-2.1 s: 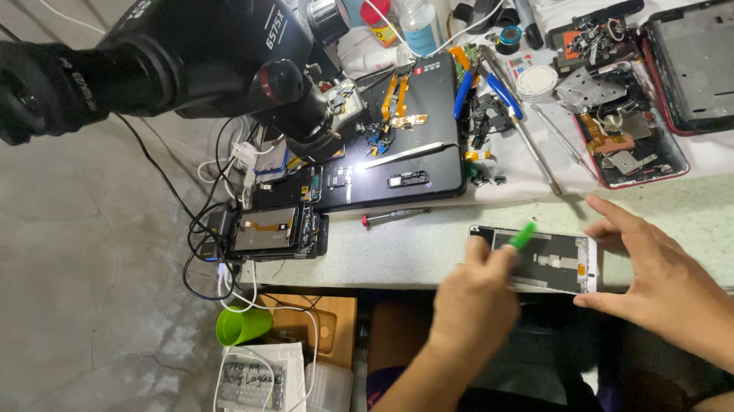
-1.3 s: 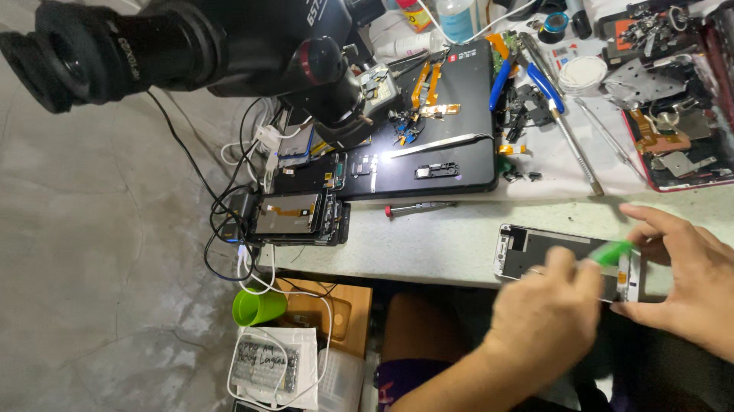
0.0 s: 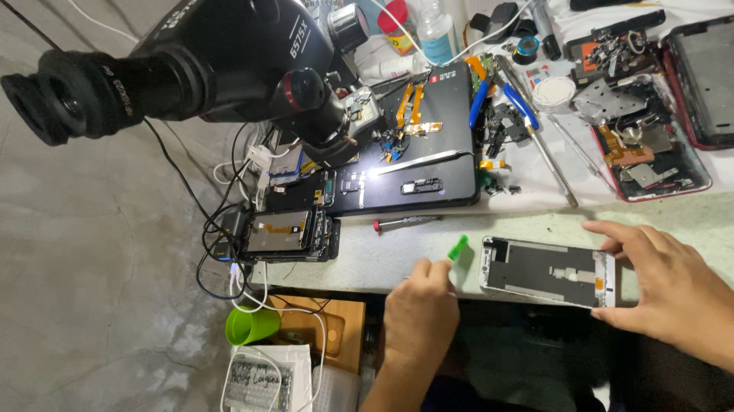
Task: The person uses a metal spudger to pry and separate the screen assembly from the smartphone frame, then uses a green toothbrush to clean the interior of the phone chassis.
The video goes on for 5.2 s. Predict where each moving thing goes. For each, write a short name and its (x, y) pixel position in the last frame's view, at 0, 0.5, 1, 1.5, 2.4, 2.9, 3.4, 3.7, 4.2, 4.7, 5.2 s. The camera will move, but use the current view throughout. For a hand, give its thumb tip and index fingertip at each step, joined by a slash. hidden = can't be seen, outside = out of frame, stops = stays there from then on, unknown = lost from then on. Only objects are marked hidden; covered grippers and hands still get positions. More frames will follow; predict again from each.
green toothbrush: (452, 257) (482, 284) (472, 298) (477, 290) (582, 255) (600, 284) (587, 275) (519, 294) (551, 307) (468, 254) (467, 232)
white smartphone chassis: (548, 274) (550, 268) (548, 268) (549, 265) (550, 265) (549, 259) (544, 257) (546, 261) (545, 263) (549, 265) (553, 266)
left hand: (454, 272)/(458, 266) (472, 302)/(474, 294) (462, 306)/(456, 305) (471, 301)/(462, 298) (571, 281)/(556, 275) (577, 295)/(567, 290) (576, 293)/(562, 288) (508, 306)/(498, 307) (530, 327)/(525, 326) (461, 272)/(456, 269) (460, 254)/(455, 251)
right hand: (598, 313)/(591, 223) (600, 311)/(577, 242) (594, 310)/(577, 241) (595, 306)/(577, 240) (597, 308)/(585, 213) (598, 305)/(584, 214) (601, 302)/(581, 223) (598, 304)/(583, 226) (597, 306)/(584, 232) (605, 309)/(573, 251) (607, 311)/(577, 255)

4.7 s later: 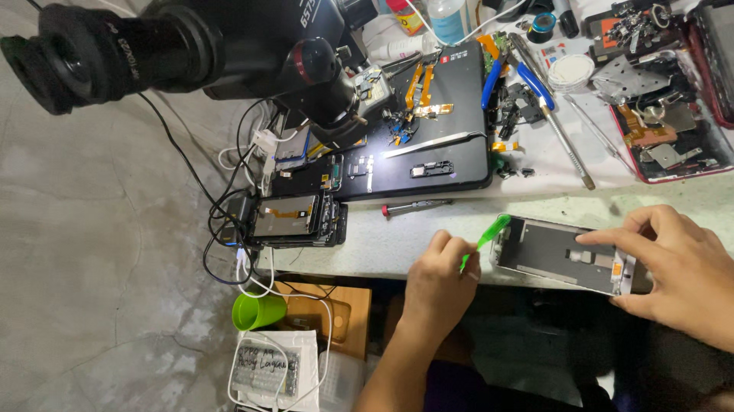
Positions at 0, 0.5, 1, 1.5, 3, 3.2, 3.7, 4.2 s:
green toothbrush: (481, 243) (480, 220) (460, 218) (502, 236) (448, 225) (470, 219) (476, 267) (478, 269)
white smartphone chassis: (562, 255) (565, 257) (564, 261) (565, 259) (575, 241) stops
left hand: (473, 260)/(468, 257) (472, 242)/(468, 240) (457, 232)/(454, 230) (495, 251)/(493, 248) (447, 233)/(446, 221) (468, 243)/(467, 228) (467, 271)/(474, 263) (468, 271)/(477, 265)
right hand: (618, 300)/(588, 241) (620, 303)/(591, 246) (616, 306)/(608, 227) (614, 305)/(610, 211) (629, 240)/(638, 211) (602, 263)/(604, 224) (588, 275)/(579, 242) (590, 277)/(582, 246)

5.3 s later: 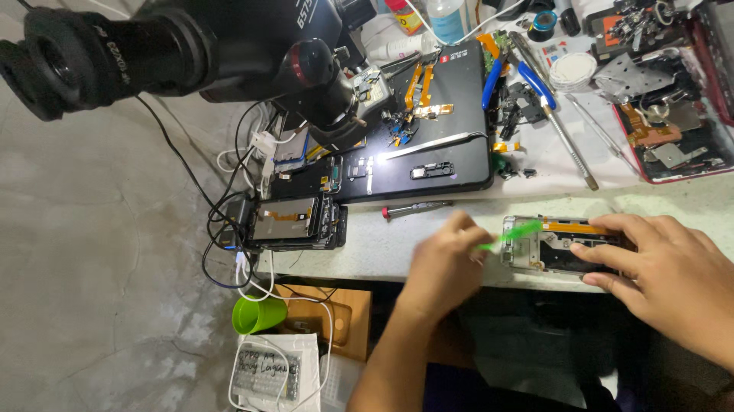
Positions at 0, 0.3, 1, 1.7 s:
green toothbrush: (502, 240) (482, 250) (596, 280) (530, 274)
left hand: (487, 258)/(495, 249) (477, 264)/(483, 257) (565, 298)/(574, 292) (506, 285)/(514, 284)
right hand: (590, 281)/(580, 248) (589, 274)/(589, 236) (630, 281)/(636, 202) (628, 279)/(636, 211)

